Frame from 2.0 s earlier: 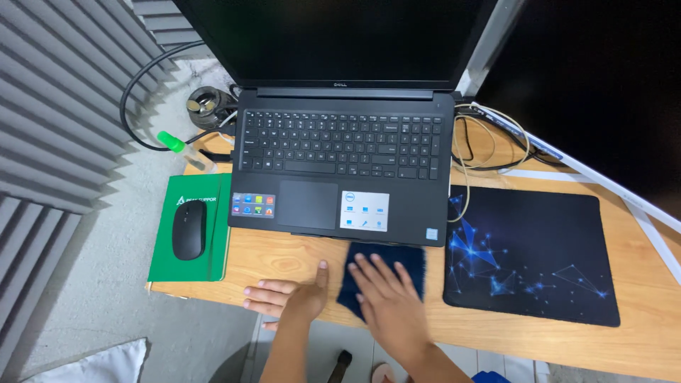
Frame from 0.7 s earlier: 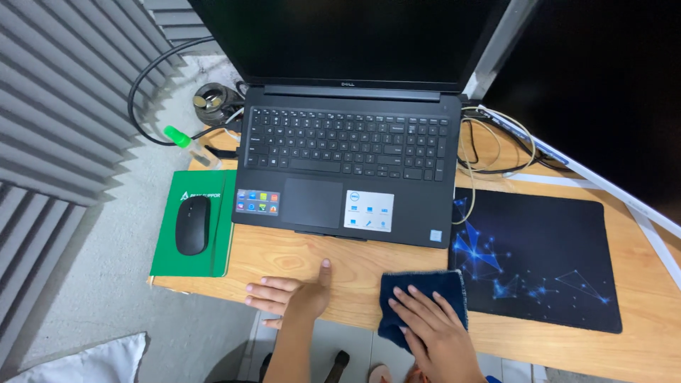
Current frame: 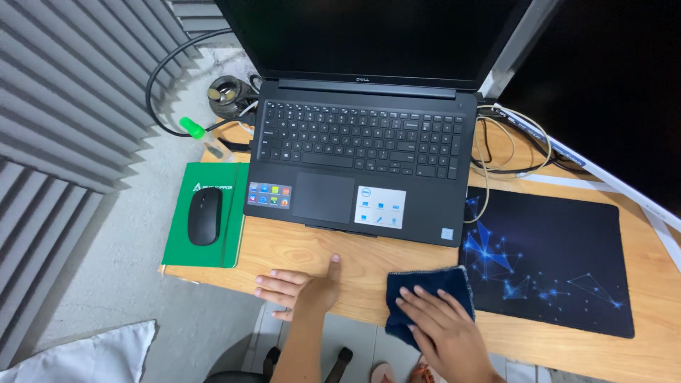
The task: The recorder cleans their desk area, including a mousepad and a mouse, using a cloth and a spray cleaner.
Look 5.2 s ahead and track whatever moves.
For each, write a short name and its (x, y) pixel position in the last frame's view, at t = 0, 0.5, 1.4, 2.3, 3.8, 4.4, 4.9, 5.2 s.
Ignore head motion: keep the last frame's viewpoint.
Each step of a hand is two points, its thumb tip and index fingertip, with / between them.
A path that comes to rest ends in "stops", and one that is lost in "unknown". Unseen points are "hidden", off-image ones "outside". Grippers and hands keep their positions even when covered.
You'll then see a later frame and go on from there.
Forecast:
dark blue cloth: (429, 302) (408, 283) (405, 280) (355, 316) (527, 343) (444, 378) outside outside
black wireless mouse: (204, 216) (204, 216) (224, 217) (303, 310) outside outside hidden hidden
left hand: (337, 255)/(267, 274) (333, 270)/(266, 279) (212, 225)/(190, 222) (265, 284)/(308, 280) (444, 344)/(483, 344) (387, 323)/(413, 316) (388, 341)/(406, 333) (395, 333)/(418, 334)
right hand: (411, 329)/(400, 299) (390, 304)/(379, 276) (387, 302)/(375, 275) (372, 322)/(370, 296) (560, 361)/(552, 326) outside/(450, 369) outside outside/(438, 382)

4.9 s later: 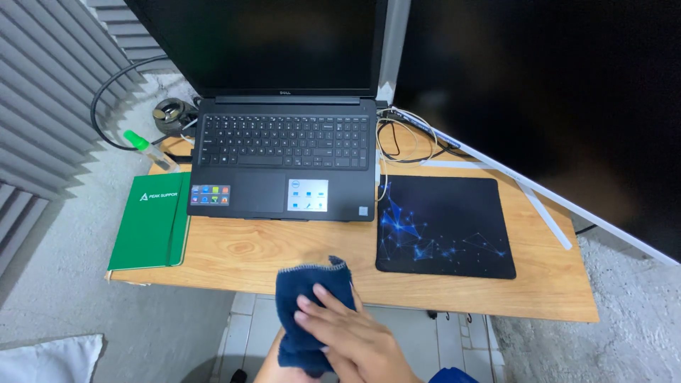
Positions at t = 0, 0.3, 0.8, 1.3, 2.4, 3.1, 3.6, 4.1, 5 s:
dark blue cloth: (313, 309) (321, 300) (315, 304) (347, 278) (386, 280) (348, 281) (356, 295) (361, 286) (370, 271)
black wireless mouse: hidden hidden hidden (328, 336) (326, 319) (338, 329) (336, 335) (340, 335) (351, 304)
left hand: (307, 297)/(324, 291) (314, 290)/(334, 290) (307, 366)/(317, 298) (318, 294)/(338, 307) (315, 268)/(344, 284) (324, 280)/(349, 284) (325, 284)/(351, 314) (332, 282)/(357, 304) (333, 265)/(355, 263)
right hand: (335, 336)/(312, 305) (342, 325)/(321, 291) (336, 318)/(315, 299) (349, 288)/(336, 260) (404, 263)/(384, 259) (347, 290)/(348, 271) (349, 283)/(355, 276) (357, 296)/(362, 287) (366, 280)/(371, 270)

